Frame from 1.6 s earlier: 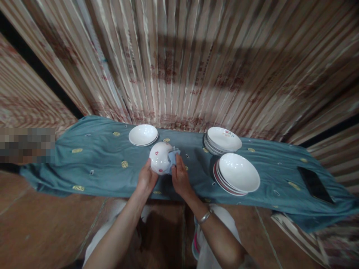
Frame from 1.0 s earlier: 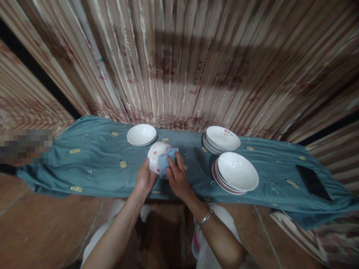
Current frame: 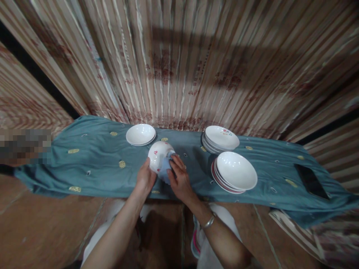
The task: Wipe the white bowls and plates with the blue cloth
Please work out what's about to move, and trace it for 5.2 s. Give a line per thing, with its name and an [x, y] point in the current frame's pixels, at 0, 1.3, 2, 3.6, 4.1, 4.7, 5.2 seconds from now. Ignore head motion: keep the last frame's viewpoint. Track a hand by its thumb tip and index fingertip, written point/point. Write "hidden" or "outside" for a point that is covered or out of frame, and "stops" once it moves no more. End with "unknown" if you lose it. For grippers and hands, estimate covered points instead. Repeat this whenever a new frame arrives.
white bowl with red rim and flowers: [161, 158] [165, 161] [164, 159] [162, 159] [171, 157] [169, 163] [168, 161]
light blue cloth: [166, 167] [165, 152] [176, 154] [156, 166] [158, 162] [172, 152] [182, 156]
left hand: [150, 156]/[156, 152] [160, 159]/[160, 160] [153, 157]/[159, 155] [150, 160]/[155, 154] [154, 158]/[158, 156] [163, 160]/[165, 161] [159, 157]/[161, 158]
right hand: [168, 171]/[166, 159] [169, 150]/[167, 140] [178, 148]/[172, 144] [156, 176]/[154, 163] [160, 171]/[157, 156] [174, 157]/[172, 145] [182, 149]/[178, 150]

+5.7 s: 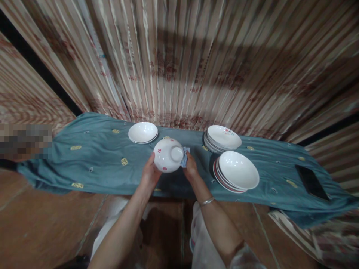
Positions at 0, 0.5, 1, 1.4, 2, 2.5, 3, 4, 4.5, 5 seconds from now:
white bowl with red rim and flowers: [168, 155] [164, 150] [165, 150] [167, 149] [173, 158] [177, 162] stops
light blue cloth: [185, 157] [167, 170] [162, 177] [174, 171] [189, 159] [190, 154] [182, 149] [158, 167] [172, 179] [188, 168]
left hand: [155, 153]/[161, 149] [151, 148]/[157, 144] [155, 146]/[159, 150] [161, 148]/[163, 150] [178, 169]/[180, 170] [179, 175]/[165, 154] [176, 176]/[163, 158] [175, 179]/[170, 173] [176, 177]/[162, 158] [176, 177]/[163, 158]
right hand: [186, 150]/[180, 149] [171, 160]/[167, 163] [159, 168]/[161, 177] [174, 161]/[170, 168] [192, 149]/[190, 159] [190, 153]/[190, 158] [183, 148]/[182, 152] [166, 170]/[154, 168] [179, 177]/[169, 181] [193, 166]/[187, 168]

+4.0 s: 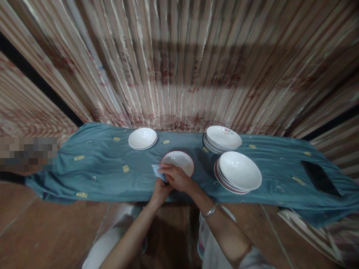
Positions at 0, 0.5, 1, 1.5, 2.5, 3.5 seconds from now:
light blue cloth: [159, 172] [173, 184] [189, 171] [188, 157] [160, 169] [196, 178]
left hand: [177, 183]/[171, 178] [177, 181]/[163, 163] [178, 181]/[164, 163] [179, 181]/[164, 162] [177, 182]/[168, 169] [179, 181]/[165, 162]
right hand: [167, 175]/[155, 173] [180, 182]/[170, 186] [194, 170]/[188, 171] [193, 157]/[188, 155] [166, 169]/[156, 168] [197, 167]/[193, 159]

